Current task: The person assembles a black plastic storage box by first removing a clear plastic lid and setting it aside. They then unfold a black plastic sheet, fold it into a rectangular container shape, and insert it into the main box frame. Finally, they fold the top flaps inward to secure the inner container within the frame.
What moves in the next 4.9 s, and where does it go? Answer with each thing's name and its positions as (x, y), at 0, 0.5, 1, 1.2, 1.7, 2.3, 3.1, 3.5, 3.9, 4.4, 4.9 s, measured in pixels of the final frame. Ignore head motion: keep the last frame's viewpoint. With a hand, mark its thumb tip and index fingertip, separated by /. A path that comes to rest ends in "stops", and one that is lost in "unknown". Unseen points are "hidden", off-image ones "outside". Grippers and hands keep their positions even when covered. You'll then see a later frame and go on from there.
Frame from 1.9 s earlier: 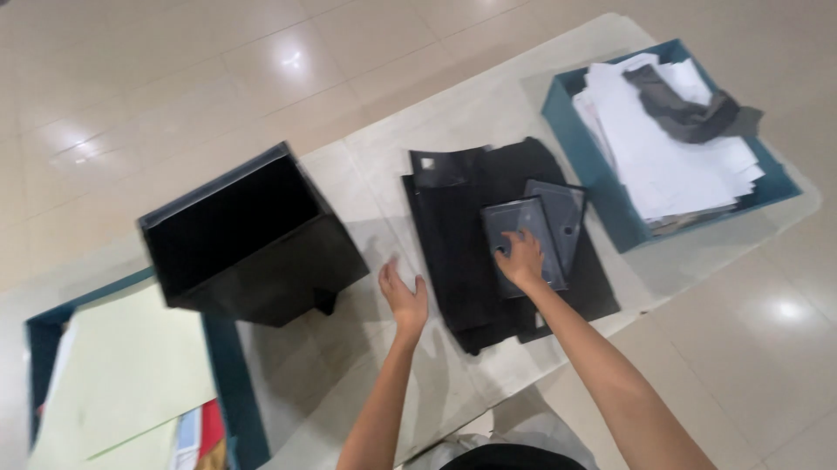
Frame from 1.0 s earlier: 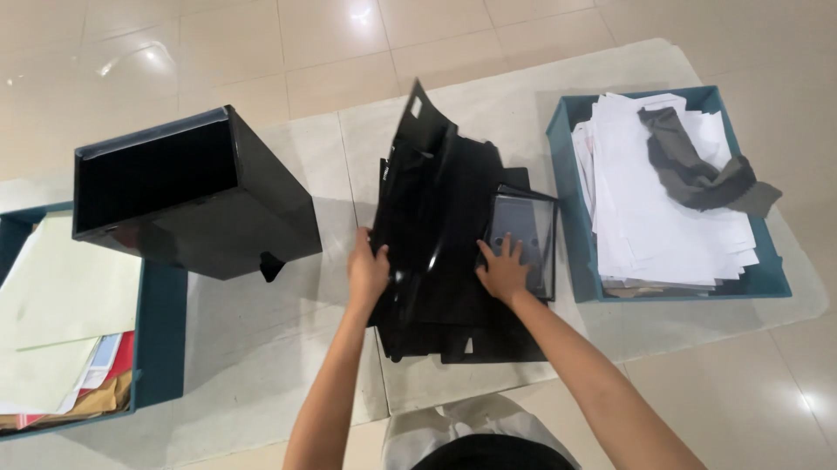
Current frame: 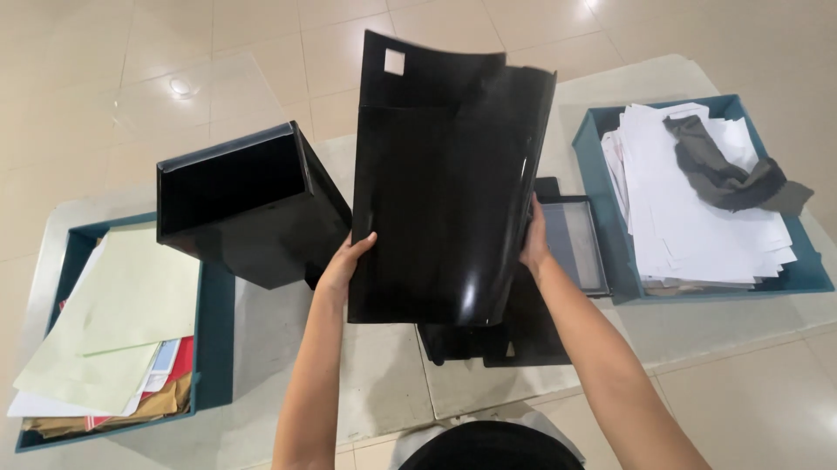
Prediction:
black plastic folding sheet: (445, 189) (455, 180) (448, 210) (462, 200) (467, 197) (450, 179) (453, 175) (449, 183) (450, 180) (452, 172) (471, 221)
left hand: (375, 235)/(374, 222) (405, 228)/(404, 223) (402, 234)/(403, 231) (407, 234)/(405, 233) (397, 234)/(395, 232) (392, 247)/(408, 238) (373, 222)/(380, 225) (371, 209)/(373, 209) (372, 202)/(355, 182) (361, 208)/(360, 169) (383, 253)/(399, 234)
right hand: (531, 189)/(494, 192) (514, 191)/(508, 183) (471, 209)/(487, 178) (456, 168)/(471, 138) (454, 168)/(478, 146) (467, 121)/(495, 114) (521, 131)/(526, 149) (519, 152)/(531, 164) (537, 156)/(529, 175) (553, 134)/(534, 142) (550, 162)/(559, 180)

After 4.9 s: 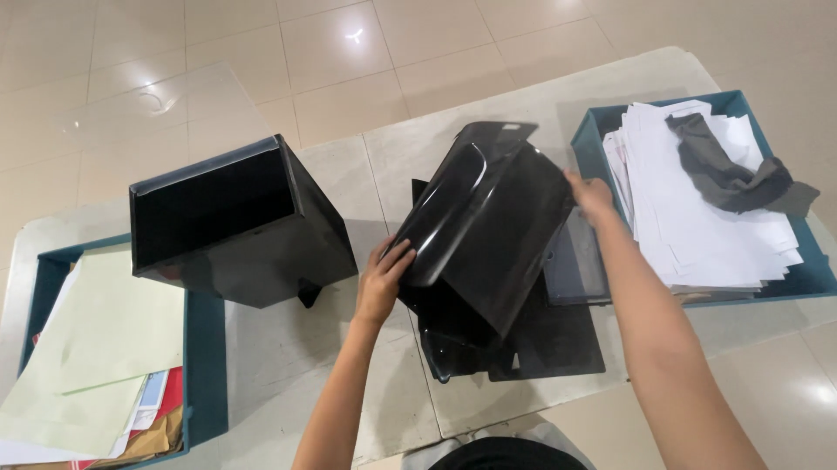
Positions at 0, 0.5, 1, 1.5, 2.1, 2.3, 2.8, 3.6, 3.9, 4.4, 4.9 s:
black plastic folding sheet: (484, 232) (493, 215) (473, 221) (476, 235) (481, 235) (477, 233) (475, 240) (473, 247) (474, 245) (473, 247) (469, 252)
left hand: (396, 271)/(413, 251) (414, 273)/(438, 254) (386, 258)/(378, 228) (372, 296)/(383, 264) (363, 280)/(380, 273) (368, 259)/(384, 255) (402, 249)/(398, 256) (398, 275)/(394, 249) (387, 269)/(395, 241) (379, 297)/(399, 247) (387, 283)/(400, 252)
right hand: (562, 167)/(570, 184) (456, 221)/(481, 189) (450, 236)/(465, 203) (460, 273)/(464, 233) (465, 281)/(467, 235) (464, 281)/(465, 235) (470, 274)/(468, 242) (475, 309)/(493, 236) (476, 306)/(489, 236) (490, 308)/(489, 249) (491, 307)/(484, 250)

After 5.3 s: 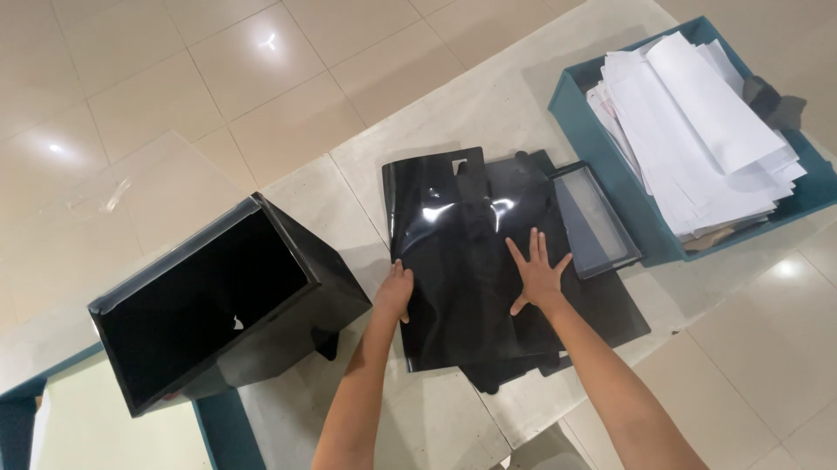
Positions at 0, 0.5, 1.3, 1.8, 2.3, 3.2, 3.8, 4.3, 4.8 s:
black plastic folding sheet: (473, 261) (473, 262) (470, 257) (474, 255) (476, 204) (468, 205) (477, 254) (467, 251) (470, 251)
left hand: (403, 318)/(406, 278) (400, 302)/(408, 271) (409, 277)/(386, 289) (402, 285)/(391, 290) (413, 263)/(397, 266) (380, 277)/(381, 278) (401, 280)/(400, 287) (398, 284)/(399, 297) (404, 288)/(399, 298)
right hand: (514, 313)/(506, 241) (513, 317)/(509, 240) (505, 273)/(532, 229) (537, 224)/(539, 225) (564, 179)/(536, 193) (531, 208)/(564, 158) (515, 228)/(545, 192) (500, 252)/(481, 229) (499, 274)/(483, 217)

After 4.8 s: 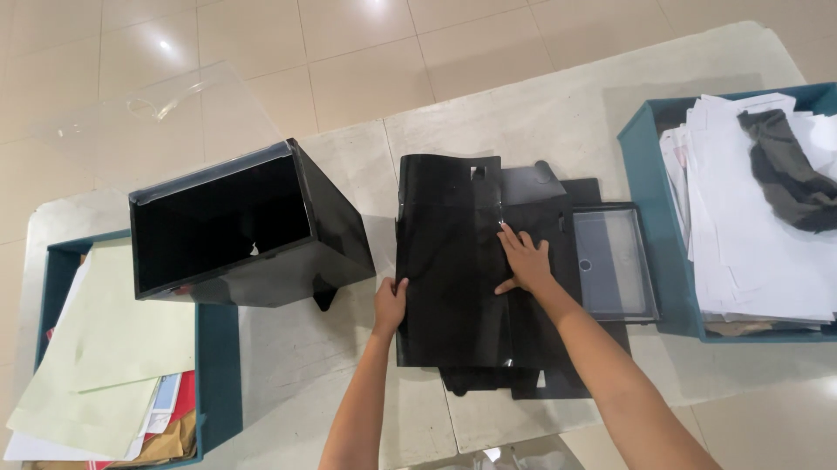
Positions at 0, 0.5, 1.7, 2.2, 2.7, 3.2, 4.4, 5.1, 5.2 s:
black plastic folding sheet: (479, 264) (478, 263) (479, 264) (472, 265) (475, 261) (467, 263) (516, 219) (532, 222) (545, 226)
left hand: (405, 279)/(398, 287) (417, 293)/(412, 285) (420, 310)/(402, 246) (414, 331)/(402, 249) (414, 329)/(403, 250) (413, 259)/(394, 253) (442, 266)/(413, 228) (481, 289)/(433, 211) (487, 289)/(441, 209)
right hand: (500, 295)/(501, 235) (509, 325)/(487, 243) (504, 294)/(524, 249) (504, 295)/(527, 249) (502, 294)/(525, 248) (514, 274)/(541, 242) (613, 216)/(592, 203) (615, 206)/(611, 186) (631, 209)/(631, 187)

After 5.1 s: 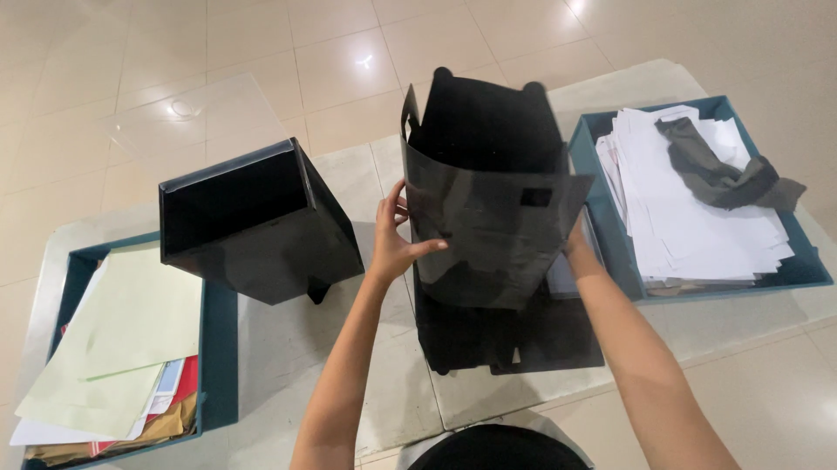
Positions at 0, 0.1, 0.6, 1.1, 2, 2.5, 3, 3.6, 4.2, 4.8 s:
black plastic folding sheet: (490, 193) (501, 195) (518, 209) (505, 188) (496, 214) (492, 217) (491, 216) (491, 219) (482, 224) (490, 220)
left hand: (446, 245)/(402, 180) (451, 245)/(409, 178) (476, 250)/(442, 163) (433, 180)/(410, 152) (443, 217)/(439, 190) (438, 244)/(438, 205) (440, 241)/(439, 205) (433, 267)/(443, 207) (437, 270)/(425, 215) (439, 264)/(429, 213)
right hand: (562, 181)/(559, 166) (574, 181)/(575, 165) (572, 162)/(581, 130) (571, 130)/(562, 128) (550, 206)/(555, 179) (541, 234)/(560, 186) (543, 257)/(545, 186) (513, 227)/(529, 220) (509, 250)/(540, 249) (538, 228)/(530, 203)

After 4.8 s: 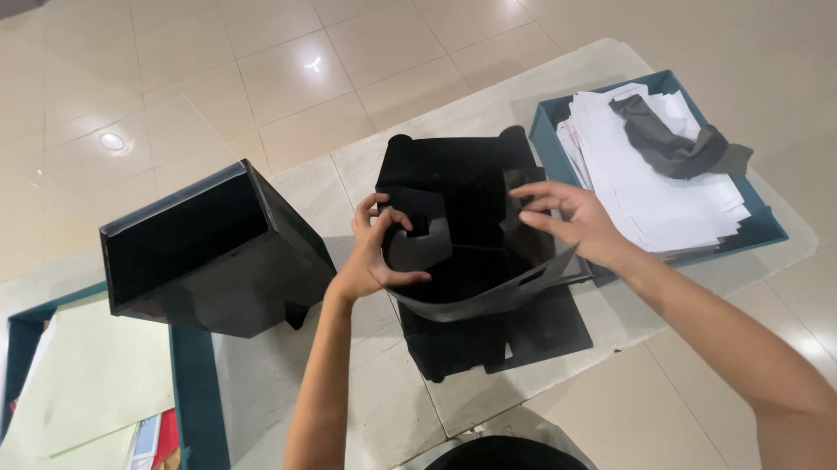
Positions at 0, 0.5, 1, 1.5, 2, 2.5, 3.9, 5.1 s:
black plastic folding sheet: (471, 228) (477, 228) (477, 231) (477, 245) (475, 240) (478, 243) (479, 243) (481, 252)
left hand: (426, 280)/(408, 229) (436, 268)/(421, 223) (404, 194)/(388, 162) (393, 211)/(405, 203) (431, 243)/(420, 196) (439, 229)/(431, 180) (446, 217)/(446, 193) (429, 247)/(445, 219)
right hand: (519, 231)/(508, 206) (524, 225)/(516, 213) (537, 208)/(539, 192) (517, 189)/(539, 158) (491, 226)/(487, 215) (491, 230)/(493, 222) (478, 275)/(446, 260) (482, 276)/(453, 255)

